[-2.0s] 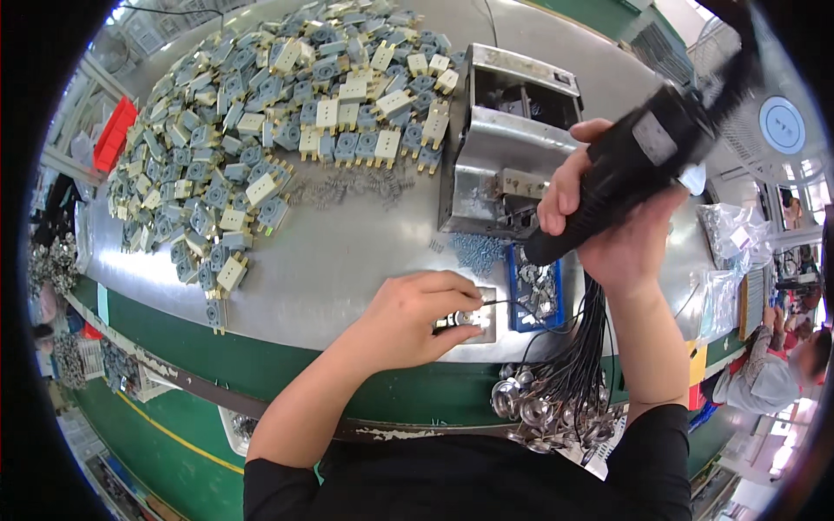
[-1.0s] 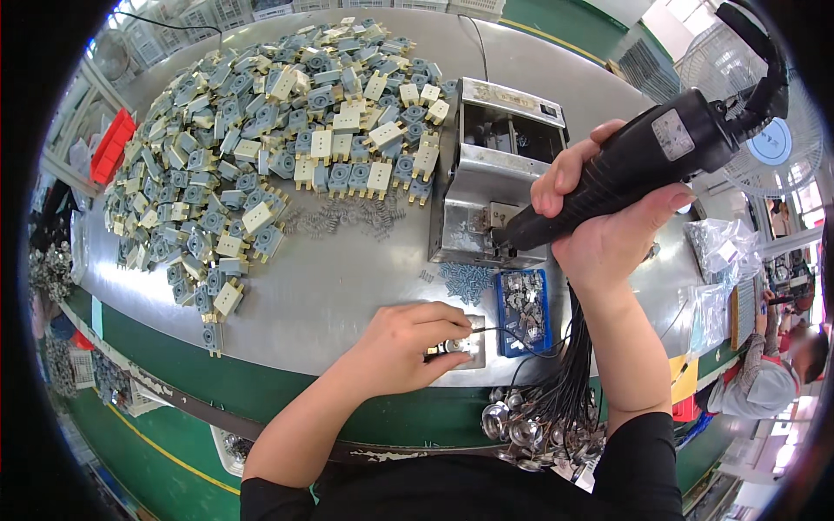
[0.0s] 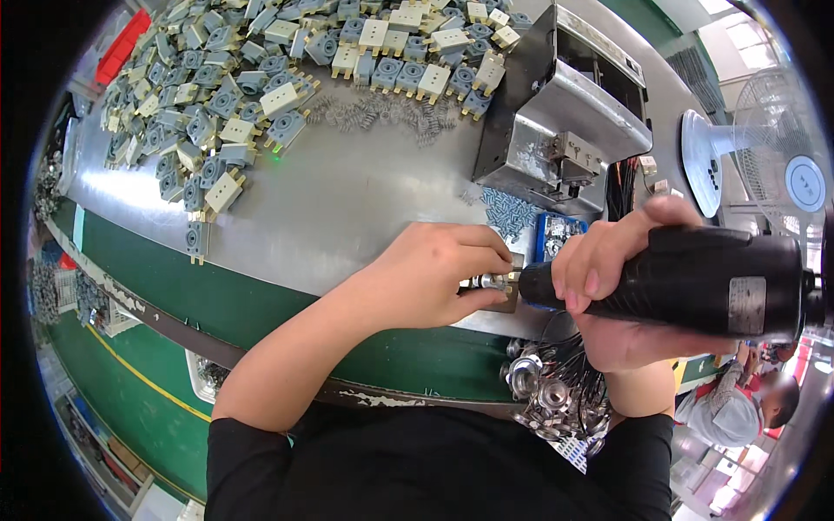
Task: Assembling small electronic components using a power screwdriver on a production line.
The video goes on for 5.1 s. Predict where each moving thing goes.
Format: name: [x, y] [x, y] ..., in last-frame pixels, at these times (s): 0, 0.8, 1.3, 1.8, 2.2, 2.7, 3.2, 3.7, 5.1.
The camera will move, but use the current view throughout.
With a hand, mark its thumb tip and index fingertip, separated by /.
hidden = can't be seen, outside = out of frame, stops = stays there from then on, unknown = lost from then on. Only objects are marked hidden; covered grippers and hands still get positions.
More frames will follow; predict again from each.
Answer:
black electric screwdriver: [671, 280] [708, 269] [709, 149] [703, 145] [702, 144] [700, 143] [698, 231] [658, 236] [663, 202]
thermostat assembly with metal capsule and black lead: [487, 281] [490, 277] [482, 282] [482, 281] [480, 282] [484, 279] [487, 277] [488, 277] [508, 284]
right hand: [748, 367]/[647, 163] [793, 353]/[713, 122] [797, 210]/[701, 76] [790, 202]/[691, 74] unknown

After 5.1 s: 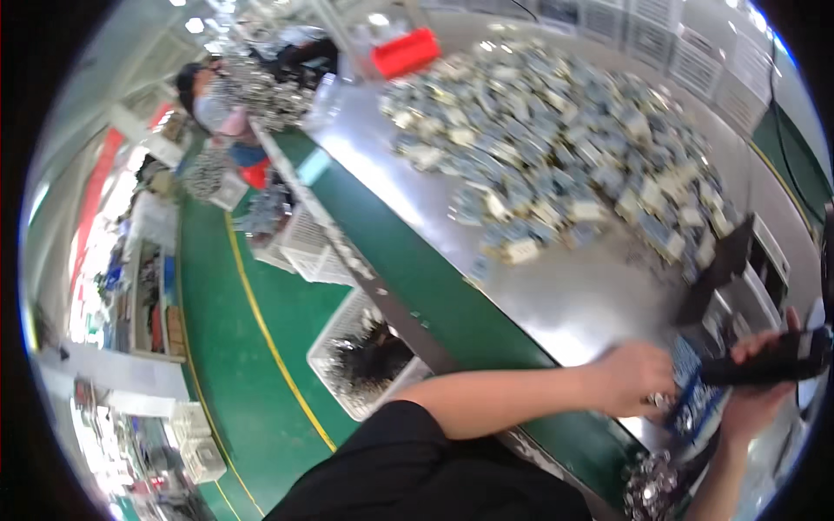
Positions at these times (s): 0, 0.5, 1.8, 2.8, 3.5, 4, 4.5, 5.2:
black electric screwdriver: [769, 362] [780, 342] stops
thermostat assembly with metal capsule and black lead: [658, 400] [647, 404] [782, 369] hidden hidden hidden hidden hidden
round metal capsule with black lead: hidden hidden hidden hidden [665, 395] [635, 395] [663, 409] [657, 424]
left hand: [652, 414]/[665, 394] [641, 416]/[655, 394] [613, 473]/[643, 454] [615, 485]/[638, 469] [671, 420]/[682, 377] [637, 415]/[641, 402] [662, 409]/[668, 406] [638, 439]/[651, 423]
right hand: [792, 388]/[784, 307] [683, 410]/[692, 375] [795, 365]/[795, 373] [778, 405]/[766, 404] [676, 402]/[692, 399] [655, 423]/[663, 414] [676, 420]/[681, 412] [667, 430]/[681, 426]

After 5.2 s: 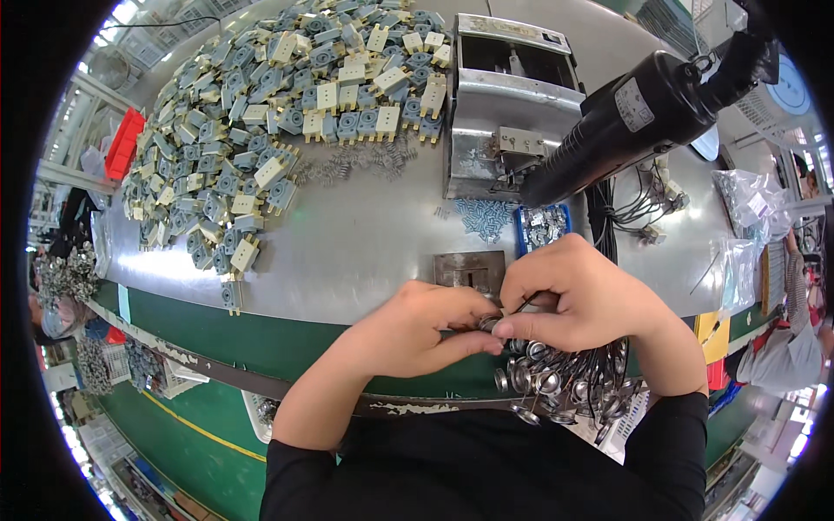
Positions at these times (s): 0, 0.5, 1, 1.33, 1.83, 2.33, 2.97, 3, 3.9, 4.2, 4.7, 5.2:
round metal capsule with black lead: [493, 323] [494, 325] [480, 280] [488, 286] [554, 249] [531, 234] [573, 214] [576, 215] [605, 222] [576, 234] [524, 235] [492, 243]
grey and cream switch body: [232, 296] [232, 296] [232, 296] [232, 296] [251, 288] [277, 315] [471, 287] stops
left hand: [490, 347]/[494, 320] [492, 331]/[501, 313] [485, 290]/[483, 274] [488, 289]/[492, 274] [282, 279]/[252, 269] [285, 320]/[248, 300] [460, 278]/[478, 260] [461, 278]/[479, 259] [448, 250]/[454, 230] [441, 224]/[442, 214] [435, 256]/[446, 230] [471, 293]/[476, 276]
right hand: [503, 329]/[524, 312] [519, 299]/[505, 288] [524, 303]/[492, 271] [534, 297]/[496, 266] [565, 281]/[567, 251] [563, 257]/[563, 247] [571, 245]/[566, 232] [572, 245]/[568, 232] [580, 251]/[577, 244] [579, 261]/[576, 252] [551, 275]/[540, 261] [532, 264]/[519, 247]

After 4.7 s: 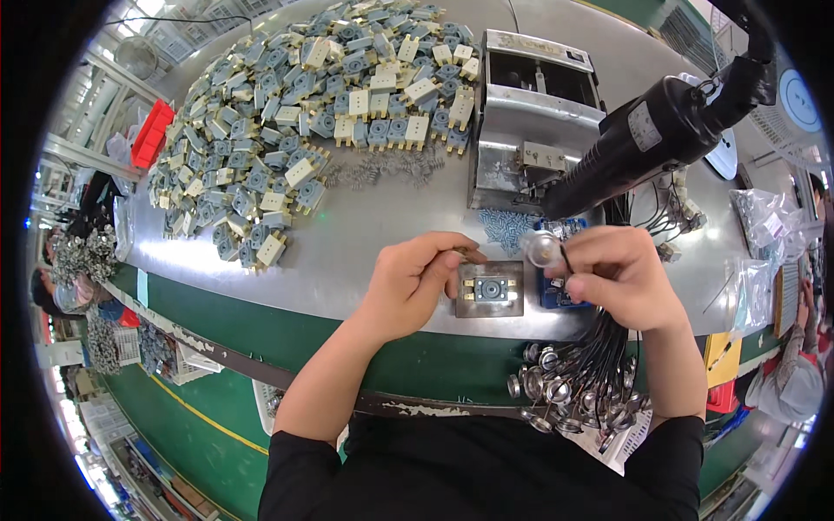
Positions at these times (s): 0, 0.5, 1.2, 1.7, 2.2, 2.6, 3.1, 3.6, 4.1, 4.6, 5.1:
black electric screwdriver: [635, 146] [635, 146] [635, 146] [635, 146] [635, 146] [635, 146] [635, 146] [635, 146] [635, 146] [653, 117] [644, 93]
round metal capsule with black lead: [543, 249] [512, 255] [498, 278] [493, 289] stops
left hand: [457, 264]/[469, 240] [490, 302]/[495, 286] [500, 297]/[500, 262] [503, 305]/[497, 278] [495, 309]/[503, 281] [495, 308]/[503, 280] [500, 308]/[501, 281] [498, 309]/[491, 282] [493, 308]/[502, 282] stops
right hand: [566, 288]/[557, 274] [549, 277]/[538, 260] [535, 288]/[523, 274] [547, 305]/[520, 284] [546, 294]/[521, 275] [544, 287]/[522, 273] [528, 278]/[505, 263] [523, 282]/[492, 244] [589, 286]/[610, 244] [732, 136]/[600, 64] [740, 110]/[612, 38]

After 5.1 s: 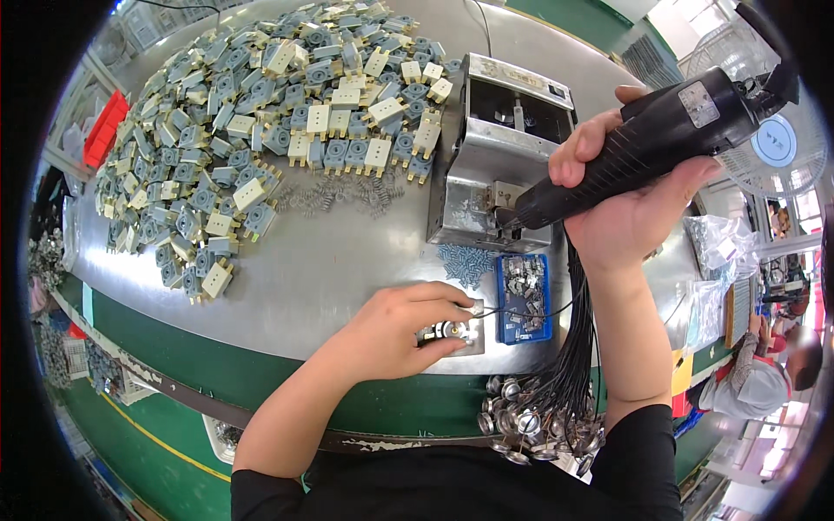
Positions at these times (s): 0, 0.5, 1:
black electric screwdriver: [639, 147] [633, 192] [601, 307]
right hand: [732, 175]/[609, 81] [738, 233]/[594, 113] [715, 385]/[577, 185]

